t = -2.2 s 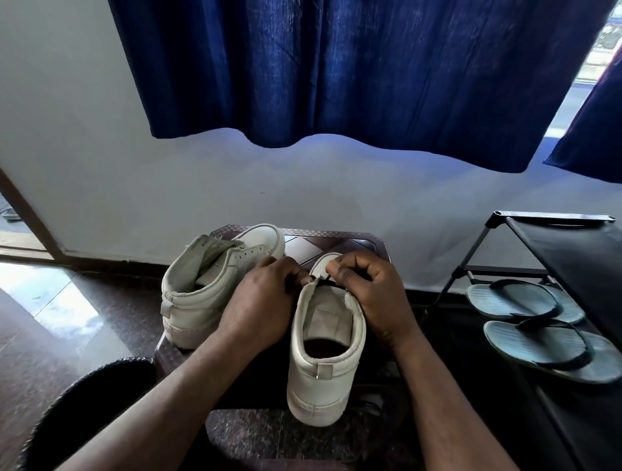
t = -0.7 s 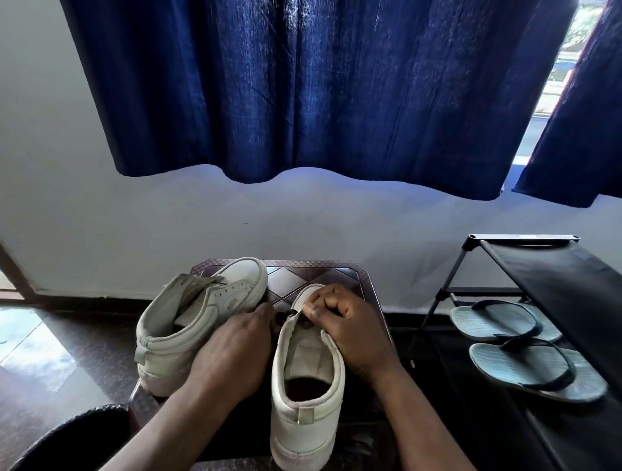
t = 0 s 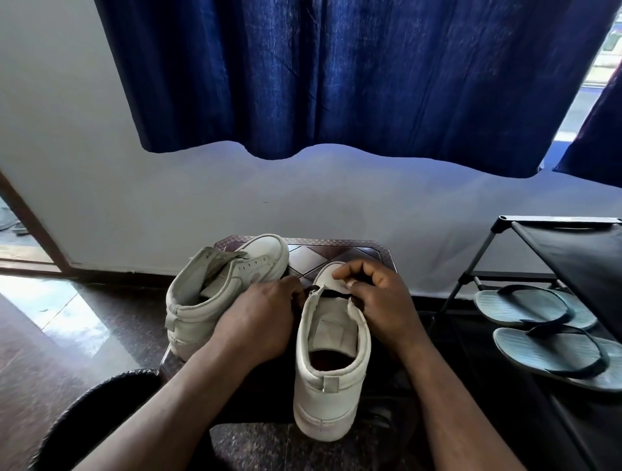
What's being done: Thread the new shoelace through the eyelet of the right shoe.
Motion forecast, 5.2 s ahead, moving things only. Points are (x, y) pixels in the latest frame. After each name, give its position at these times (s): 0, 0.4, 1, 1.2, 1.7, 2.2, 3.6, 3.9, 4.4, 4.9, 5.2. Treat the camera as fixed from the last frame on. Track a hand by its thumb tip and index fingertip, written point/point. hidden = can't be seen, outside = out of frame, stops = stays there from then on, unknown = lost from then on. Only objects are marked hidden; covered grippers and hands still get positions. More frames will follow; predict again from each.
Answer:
left hand: (299, 294)/(309, 290) (302, 282)/(311, 282) (300, 283)/(309, 291) (303, 284)/(305, 297) (318, 280)/(311, 289) (314, 288)/(316, 283) (311, 277)/(306, 285) (319, 286)/(312, 297) (309, 281)/(307, 285) (319, 283)/(315, 297) (312, 280)/(306, 290)
right hand: (347, 283)/(337, 278) (350, 291)/(347, 286) (350, 297)/(349, 292) (351, 297)/(350, 293) (346, 292)/(339, 291) (345, 290)/(341, 290) (349, 285)/(344, 278) (349, 289)/(344, 287) (352, 294)/(351, 289) (341, 291)/(345, 293) (335, 291)/(341, 293)

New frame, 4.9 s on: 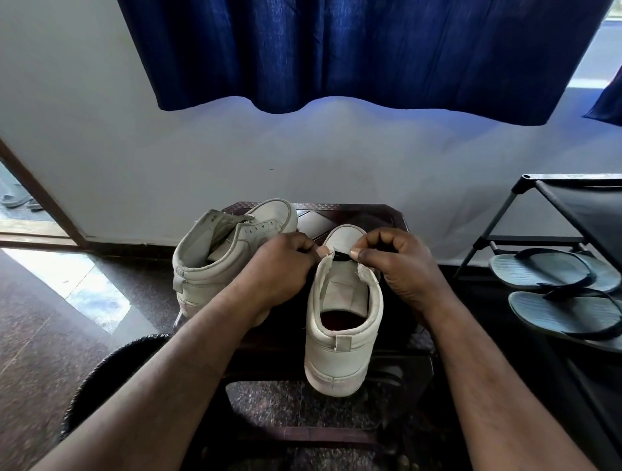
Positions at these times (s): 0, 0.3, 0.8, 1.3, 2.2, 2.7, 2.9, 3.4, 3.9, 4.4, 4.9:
white high-top sneaker: (343, 311) (340, 311) (338, 312) stops
left hand: (329, 245)/(325, 260) (322, 243)/(315, 252) (315, 254)/(319, 256) (313, 250)/(322, 252) (316, 255)/(322, 251) (319, 239)/(319, 244) (321, 245)/(315, 258) (315, 243)/(312, 253) (314, 260)/(316, 256) (298, 252)/(303, 261) (322, 248)/(314, 259)
right hand: (352, 254)/(356, 255) (346, 254)/(352, 256) (334, 260)/(336, 257) (338, 258)/(338, 260) (338, 265)/(339, 262) (336, 258)/(341, 259) (334, 259)/(339, 258) (336, 259)/(342, 259) (339, 259)/(339, 258) (341, 255)/(344, 254) (351, 256)/(347, 255)

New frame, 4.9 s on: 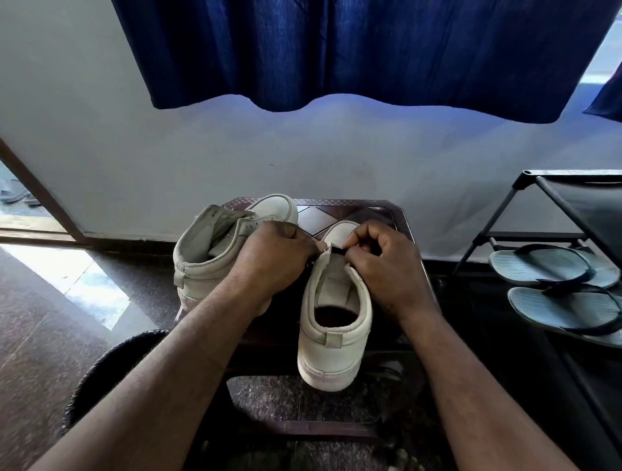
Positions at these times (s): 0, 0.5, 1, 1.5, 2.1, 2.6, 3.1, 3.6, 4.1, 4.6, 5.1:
black shoelace: (337, 251) (337, 252) (341, 252) (336, 252) (338, 251) (334, 255) (333, 255) (335, 252) (342, 252) (324, 229) (359, 224)
left hand: (323, 243)/(316, 254) (309, 246)/(309, 256) (320, 245)/(317, 258) (326, 245)/(320, 260) (326, 241)/(312, 255) (322, 244)/(314, 250) (322, 242)/(306, 232) (318, 247)/(310, 239) (312, 238)/(318, 241) (328, 195)/(329, 176) (318, 233)/(328, 227)
right hand: (352, 251)/(349, 250) (346, 255)/(347, 255) (352, 236)/(350, 249) (347, 243)/(344, 251) (348, 245)/(356, 257) (330, 250)/(331, 254) (329, 252)/(337, 259) (341, 251)/(346, 252) (358, 223)/(357, 233) (329, 232)/(326, 212) (387, 202)/(384, 205)

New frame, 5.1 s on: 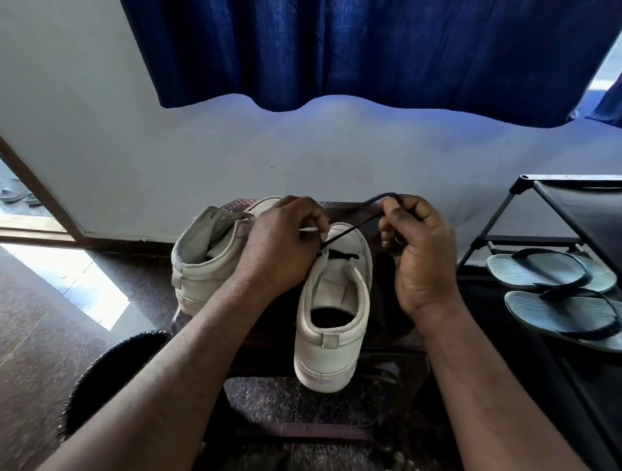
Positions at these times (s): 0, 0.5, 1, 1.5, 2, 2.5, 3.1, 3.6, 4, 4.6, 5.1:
black shoelace: (356, 226) (380, 219) (363, 246) (359, 225) (366, 198) (359, 229) (356, 225) (359, 229) (346, 219) (343, 220) (345, 248)
left hand: (316, 236)/(326, 229) (339, 232)/(335, 245) (348, 238)/(346, 246) (339, 229)/(337, 238) (304, 211)/(313, 217) (350, 222)/(354, 220) (343, 219)/(349, 217) (350, 217)/(359, 210) (302, 222)/(312, 217) (301, 220)/(307, 223) (346, 223)/(354, 238)
right hand: (384, 205)/(380, 208) (428, 201)/(431, 197) (425, 220)/(442, 196) (395, 200)/(392, 220) (440, 198)/(433, 202) (372, 223)/(366, 233) (369, 220)/(363, 231) (370, 219)/(360, 231) (384, 220)/(378, 226) (378, 219)/(370, 228) (346, 228)/(361, 238)

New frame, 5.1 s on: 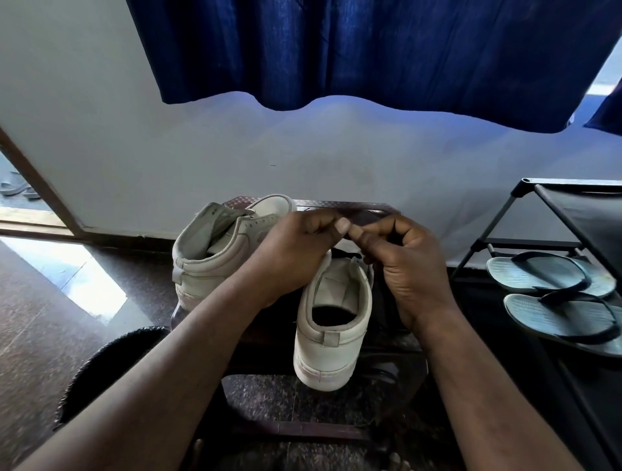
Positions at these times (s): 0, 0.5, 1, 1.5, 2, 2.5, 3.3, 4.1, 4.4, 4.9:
white high-top sneaker: (332, 307) (332, 307) (348, 310) stops
black shoelace: (346, 247) (346, 254) (356, 254) (359, 256) (360, 255) (359, 254) (360, 254) (357, 255) (358, 255) (352, 252)
left hand: (348, 222)/(356, 237) (344, 232)/(334, 249) (353, 242)/(342, 258) (357, 249)/(340, 267) (359, 247)/(344, 264) (352, 253)/(341, 265) (353, 250)/(339, 262) (352, 254)/(342, 262) (353, 250)/(343, 258) (347, 236)/(337, 255)
right hand: (348, 227)/(363, 238) (331, 262)/(353, 247) (372, 253)/(384, 281) (380, 251)/(387, 281) (354, 257)/(358, 260) (400, 235)/(399, 249) (366, 250)/(371, 254) (362, 252)/(371, 263) (376, 249)/(379, 255) (371, 256)/(385, 271)

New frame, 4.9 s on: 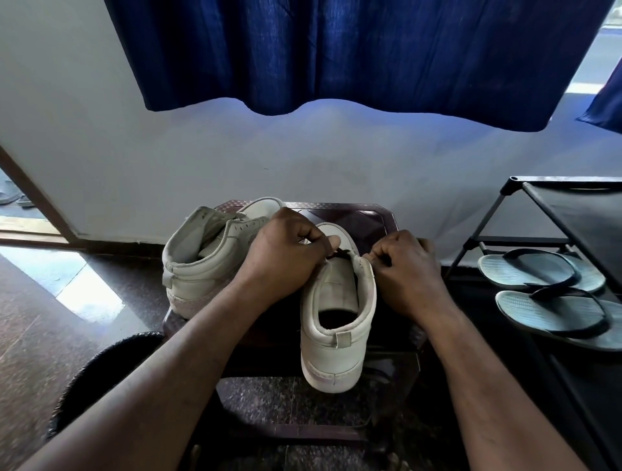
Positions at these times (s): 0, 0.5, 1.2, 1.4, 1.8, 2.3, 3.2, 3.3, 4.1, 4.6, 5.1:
left hand: (336, 237)/(326, 256) (327, 202)/(316, 227) (309, 179)/(295, 206) (307, 175)/(297, 197) (301, 171)/(293, 187) (317, 188)/(310, 200) (340, 206)/(329, 220) (340, 207)/(331, 221) (339, 228)/(329, 240) (340, 234)/(333, 246) (334, 236)/(332, 244)
right hand: (361, 256)/(375, 271) (356, 251)/(359, 257) (364, 257)/(371, 266) (359, 255)/(359, 259) (366, 262)/(369, 263) (369, 263)/(368, 259) (381, 261)/(376, 265) (366, 261)/(364, 258) (385, 272)/(385, 275) (380, 267)/(383, 269) (374, 267)/(379, 267)

